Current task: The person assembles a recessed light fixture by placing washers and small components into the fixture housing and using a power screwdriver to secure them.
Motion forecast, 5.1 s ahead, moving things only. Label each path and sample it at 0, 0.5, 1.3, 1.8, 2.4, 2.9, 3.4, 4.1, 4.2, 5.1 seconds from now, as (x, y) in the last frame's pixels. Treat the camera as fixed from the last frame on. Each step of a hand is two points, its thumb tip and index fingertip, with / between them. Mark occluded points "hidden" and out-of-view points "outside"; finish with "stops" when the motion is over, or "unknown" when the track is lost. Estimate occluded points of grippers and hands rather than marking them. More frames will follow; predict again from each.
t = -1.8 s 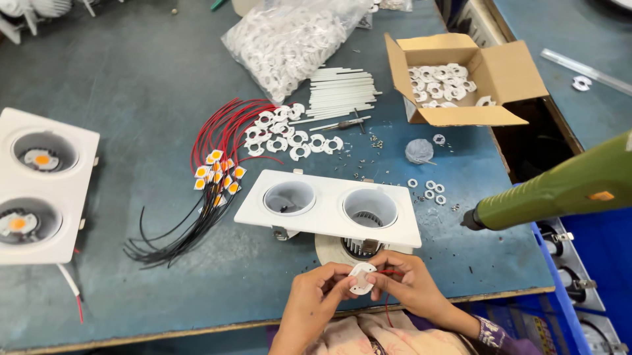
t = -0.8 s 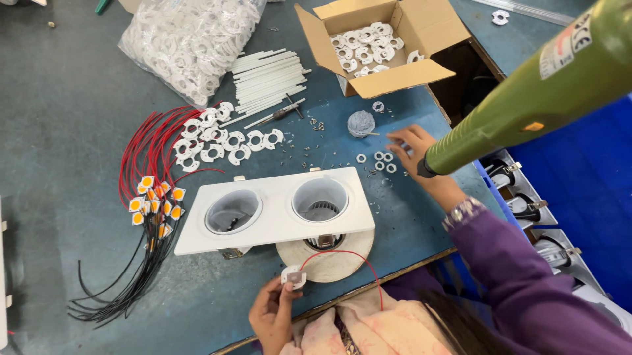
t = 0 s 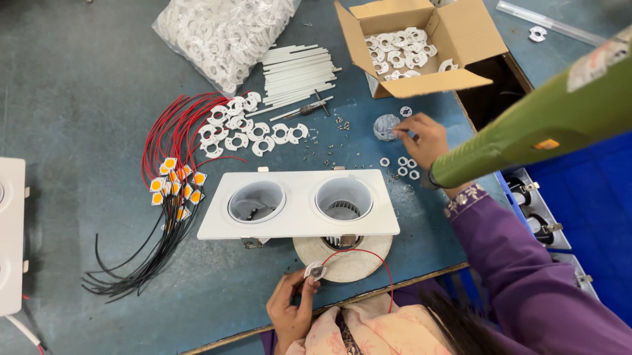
small thin paste spatula: (395, 132) (389, 123) (403, 122) (403, 126) (402, 130) (402, 126) (399, 133) (403, 118) (404, 118) (395, 124)
right hand: (397, 131)/(395, 127) (391, 122)/(389, 119) (414, 118)/(413, 113) (413, 122)/(411, 116) (413, 124)/(412, 120) (414, 121)/(414, 116) (409, 132)/(407, 128) (418, 117)/(417, 115) (422, 118)/(420, 115) (410, 119)/(409, 119)

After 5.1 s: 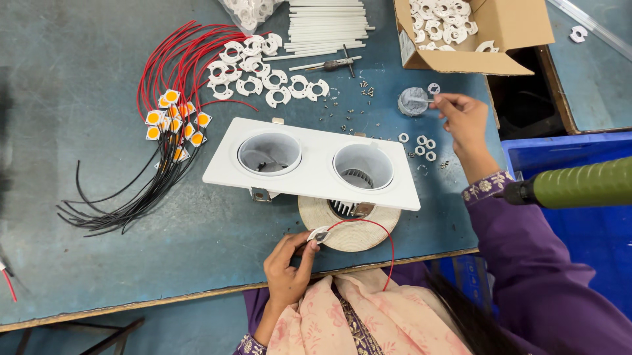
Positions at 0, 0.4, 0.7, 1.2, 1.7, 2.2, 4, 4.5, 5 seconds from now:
white LED module with red and black wires: (319, 235) (318, 236) (317, 236) (317, 236) (319, 236) (317, 235) (329, 234) (334, 244) (344, 250)
small thin paste spatula: (423, 101) (441, 95) (427, 89) (436, 98) (430, 85) (435, 100) hidden outside (368, 247)
left hand: (312, 242)/(310, 233) (311, 243)/(309, 233) (310, 243)/(309, 233) (310, 243)/(309, 234) (311, 243)/(309, 234) (310, 242)/(309, 233) (321, 240)/(323, 231) (325, 250)/(327, 237) (331, 258)/(338, 240)
right hand: (437, 99)/(435, 99) (454, 95)/(452, 95) (442, 91)/(440, 89) (453, 99)/(451, 100) (447, 87)/(445, 86) (452, 103)/(450, 101) (600, 146)/(599, 140) outside (392, 249)/(385, 241)

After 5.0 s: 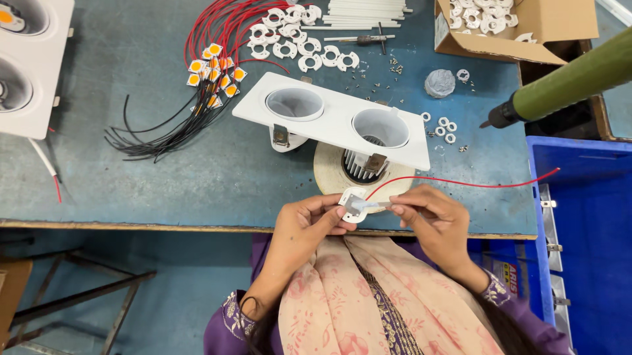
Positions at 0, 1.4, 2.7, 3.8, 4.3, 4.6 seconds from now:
small thin paste spatula: (376, 204) (373, 191) (373, 192) (380, 191) (390, 187) (419, 154)
right hand: (399, 208)/(394, 200) (404, 200)/(390, 194) (401, 199)/(396, 194) (403, 200)/(403, 195) (410, 196)/(411, 189) (437, 166)/(431, 159)

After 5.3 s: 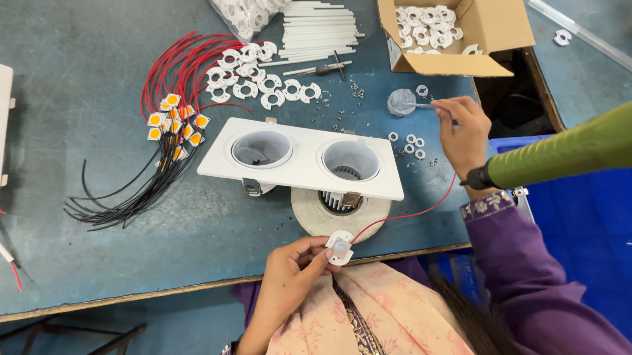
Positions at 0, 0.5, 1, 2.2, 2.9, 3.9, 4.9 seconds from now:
white LED module with red and black wires: (340, 248) (332, 246) (267, 232) (349, 153) (348, 169) (346, 189) (347, 189)
small thin paste spatula: (421, 106) (410, 107) (410, 116) stops
white twin recessed light housing: (303, 159) (303, 159) (303, 159) (303, 159) (303, 169) (302, 185) (305, 183)
left hand: (328, 252)/(335, 243) (321, 251)/(328, 241) (256, 244)/(261, 224) (335, 160)/(341, 150) (328, 176)/(340, 170) (326, 209)/(325, 207) (367, 228)/(337, 204)
right hand: (438, 109)/(434, 105) (419, 110)/(413, 105) (523, 158)/(515, 163) (365, 154)/(358, 147) (369, 162)/(353, 163) (366, 189)/(361, 187) (367, 191)/(367, 191)

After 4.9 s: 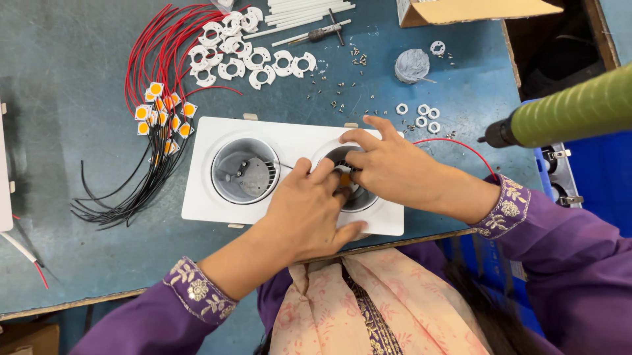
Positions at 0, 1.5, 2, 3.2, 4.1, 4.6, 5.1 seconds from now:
white LED module with red and black wires: (344, 180) (352, 176) (349, 182) (344, 178) (360, 182) (361, 171) (351, 172)
white twin recessed light housing: (295, 177) (297, 175) (296, 176) (289, 176) (315, 173) (320, 159) (300, 165)
left hand: (364, 229)/(333, 197) (363, 231)/(355, 192) (363, 238)/(350, 200) (347, 238)/(347, 190) (372, 232)/(353, 201) (363, 217)/(357, 190) (352, 223)/(341, 198)
right hand: (367, 182)/(368, 180) (405, 274)/(407, 280) (405, 195)/(398, 206) (442, 150)/(443, 145) (474, 136)/(474, 137) unknown

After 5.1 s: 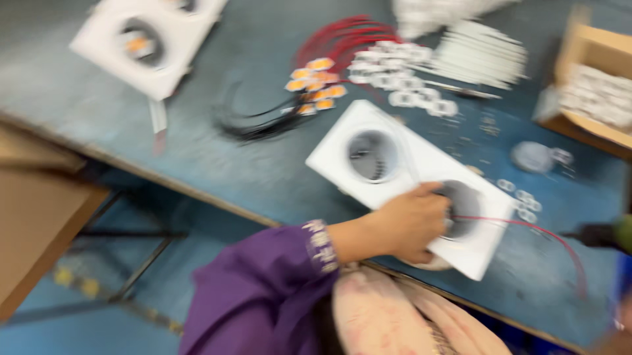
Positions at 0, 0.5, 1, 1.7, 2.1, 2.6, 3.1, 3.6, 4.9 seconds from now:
white twin recessed light housing: (411, 188) (398, 179) stops
green power screwdriver: (604, 235) (604, 235) outside outside outside outside outside outside hidden
right hand: (629, 294)/outside (577, 250)/(581, 244) (555, 246)/(565, 236) (522, 230)/(537, 220) (524, 232)/(540, 222) (515, 232)/(525, 219) (514, 220)/(520, 210) (541, 226)/(548, 215) unknown

